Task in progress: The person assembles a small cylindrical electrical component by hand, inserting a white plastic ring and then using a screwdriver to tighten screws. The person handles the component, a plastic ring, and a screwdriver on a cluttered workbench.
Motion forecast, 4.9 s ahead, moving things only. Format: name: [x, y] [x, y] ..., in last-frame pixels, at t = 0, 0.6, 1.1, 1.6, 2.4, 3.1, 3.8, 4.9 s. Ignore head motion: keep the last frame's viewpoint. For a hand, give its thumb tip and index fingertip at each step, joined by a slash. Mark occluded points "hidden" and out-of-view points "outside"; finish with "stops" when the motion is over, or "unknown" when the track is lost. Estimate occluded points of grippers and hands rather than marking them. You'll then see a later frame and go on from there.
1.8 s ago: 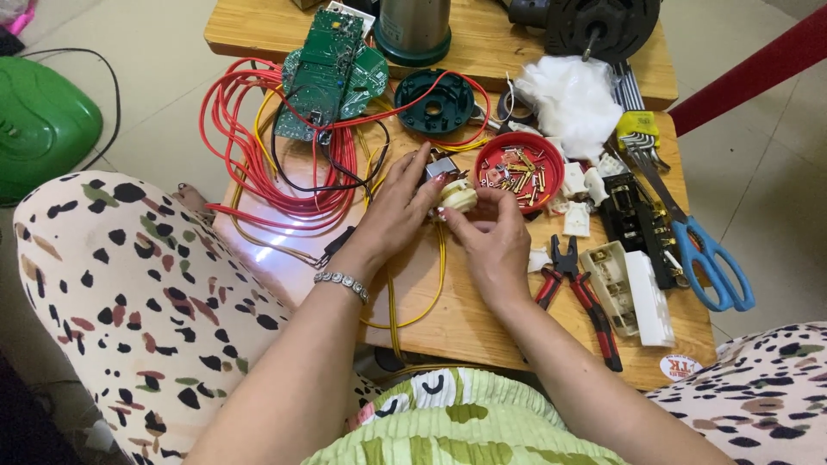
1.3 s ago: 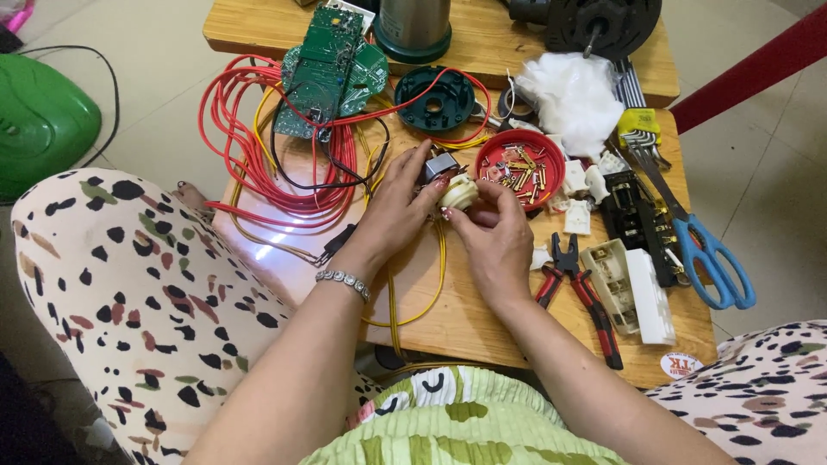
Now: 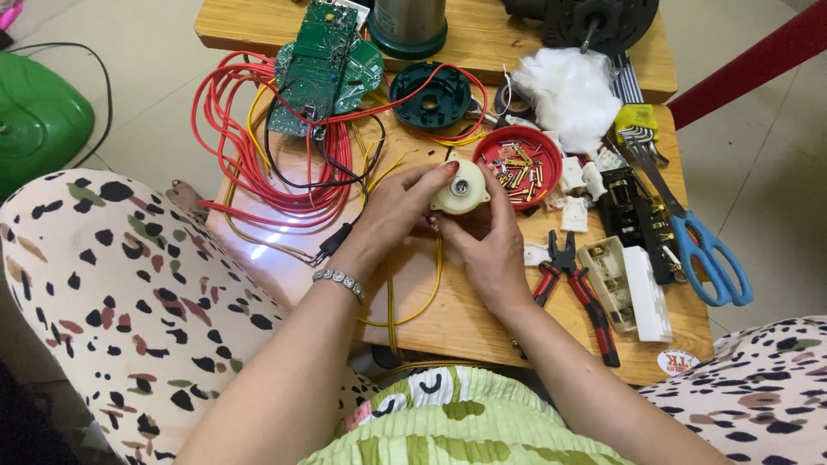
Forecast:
left hand: [466, 170]/[454, 169] [494, 215]/[480, 137] [479, 218]/[464, 144] [485, 229]/[466, 139] [477, 214]/[457, 155] [479, 217]/[450, 159] [438, 156]/[436, 187] [450, 159]/[442, 179]
right hand: [423, 223]/[474, 165] [446, 218]/[474, 188] [448, 218]/[469, 193] [452, 216]/[473, 180] [445, 219]/[472, 182] [446, 220]/[471, 182] [431, 222]/[466, 180] [433, 224]/[471, 176]

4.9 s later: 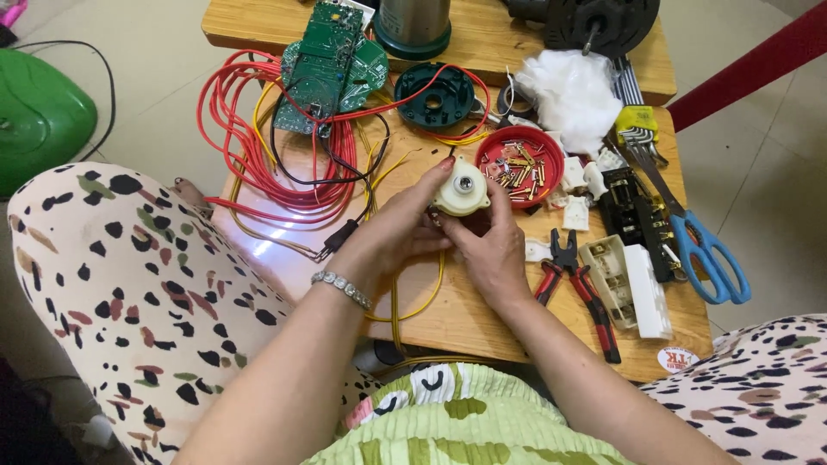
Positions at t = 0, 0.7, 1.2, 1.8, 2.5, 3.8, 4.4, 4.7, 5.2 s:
small motor with cream plastic cap: [459, 190] [445, 175] [439, 177] [447, 179] stops
left hand: [452, 161]/[444, 180] [466, 180]/[428, 148] [450, 165]/[427, 153] [459, 171]/[427, 145] [474, 196]/[432, 148] [476, 195]/[437, 143] [468, 179]/[430, 141] [473, 181]/[436, 145] [474, 179]/[438, 142]
right hand: [434, 225]/[472, 178] [483, 218]/[481, 181] [519, 210]/[519, 202] [512, 201]/[511, 196] [518, 197]/[519, 194] [511, 183]/[509, 178] [504, 183]/[500, 179] [490, 177]/[490, 175] [497, 173]/[497, 172]

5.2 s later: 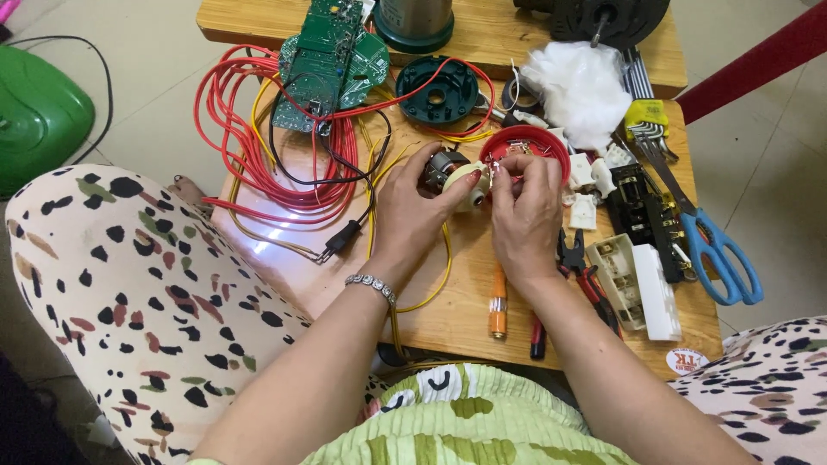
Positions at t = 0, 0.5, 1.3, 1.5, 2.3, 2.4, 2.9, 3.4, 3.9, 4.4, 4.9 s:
small metal screw: [492, 164] [490, 163] [485, 170] [486, 168] [484, 165] [483, 165] [484, 164] [477, 166] [475, 170] [477, 171] hidden
right hand: [501, 168]/[501, 167] [489, 169]/[492, 163] [495, 185]/[498, 157] [493, 183]/[503, 141] [493, 181]/[515, 133] [492, 181]/[513, 134] [485, 176]/[505, 135] [481, 181]/[482, 156] [480, 185]/[482, 162] [481, 190]/[482, 163] [518, 240]/[524, 251]

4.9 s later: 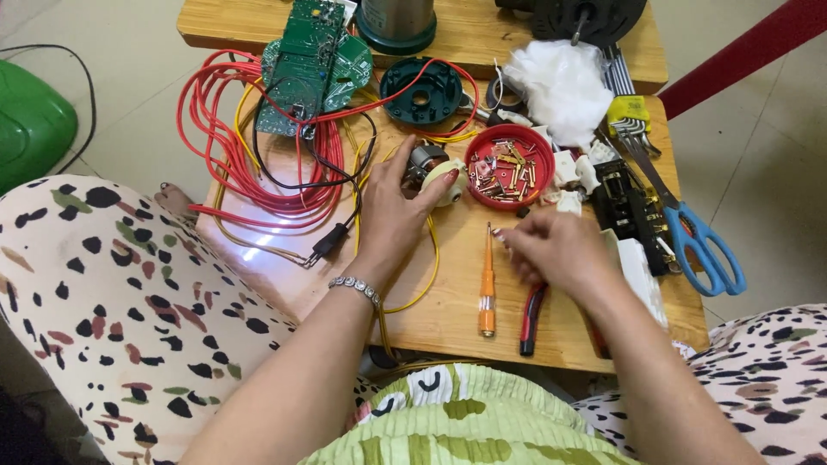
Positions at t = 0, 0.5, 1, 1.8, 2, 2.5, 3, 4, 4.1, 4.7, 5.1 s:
orange screwdriver: [487, 284] [496, 284] [496, 232] [494, 221] [494, 218] [492, 219] [493, 220] [494, 227] [502, 241] stops
right hand: [506, 238]/[512, 248] [485, 264]/[495, 268] [484, 232]/[488, 220] [491, 221]/[494, 219] [492, 218]/[493, 217] [491, 219]/[491, 221] [493, 219]/[492, 222] [489, 222]/[487, 220] [489, 216]/[481, 218] stops

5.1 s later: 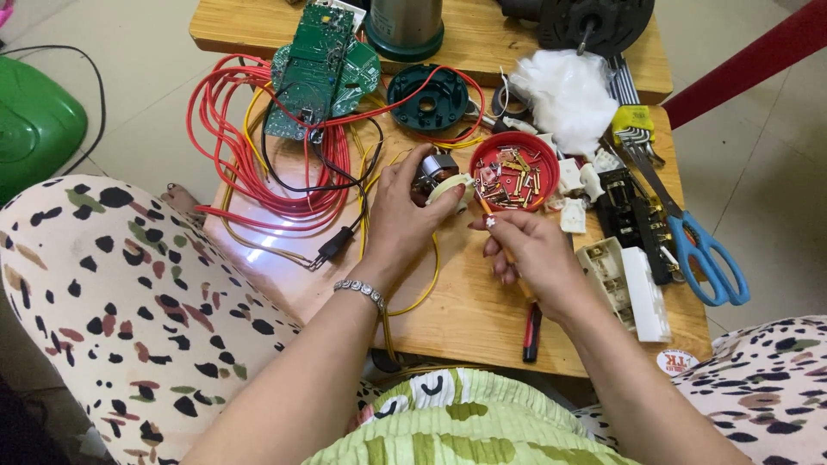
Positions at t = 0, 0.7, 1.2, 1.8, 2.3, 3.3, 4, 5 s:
small motor with cream plastic cap: [442, 181] [442, 180] [442, 180] [443, 180] [444, 181] [455, 174] [463, 173] [444, 181]
orange screwdriver: [505, 248] [505, 249] [509, 247] [516, 261] [475, 275] stops
left hand: [461, 192]/[429, 146] [464, 193]/[430, 148] [461, 194]/[429, 147] [461, 193]/[426, 141] [465, 193]/[428, 147] [443, 159]/[422, 145] [443, 171]/[437, 134] [478, 192]/[424, 142]
right hand: [494, 222]/[482, 225] [484, 221]/[473, 227] [495, 217]/[468, 221] [496, 253]/[503, 258] [456, 220]/[468, 211] [467, 207]/[483, 172] [476, 214]/[492, 158] [512, 206]/[516, 212]

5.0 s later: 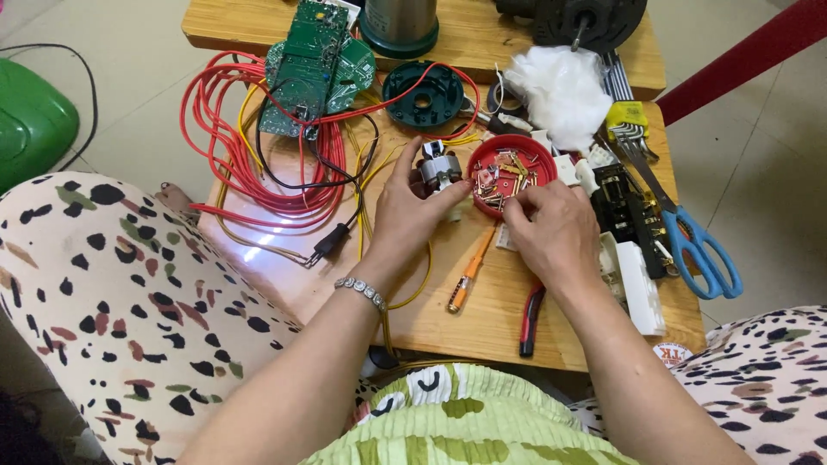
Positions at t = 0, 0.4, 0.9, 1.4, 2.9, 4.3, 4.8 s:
left hand: [476, 188]/[420, 138] [471, 171]/[418, 149] [463, 163]/[414, 152] [465, 161]/[415, 149] [464, 159]/[415, 149] [458, 162]/[407, 156] [457, 161]/[408, 156]
right hand: [509, 203]/[514, 209] [511, 188]/[507, 183] [508, 191]/[502, 185] [507, 183]/[498, 177] [509, 189]/[504, 184] [479, 192]/[476, 182] [481, 190]/[478, 181]

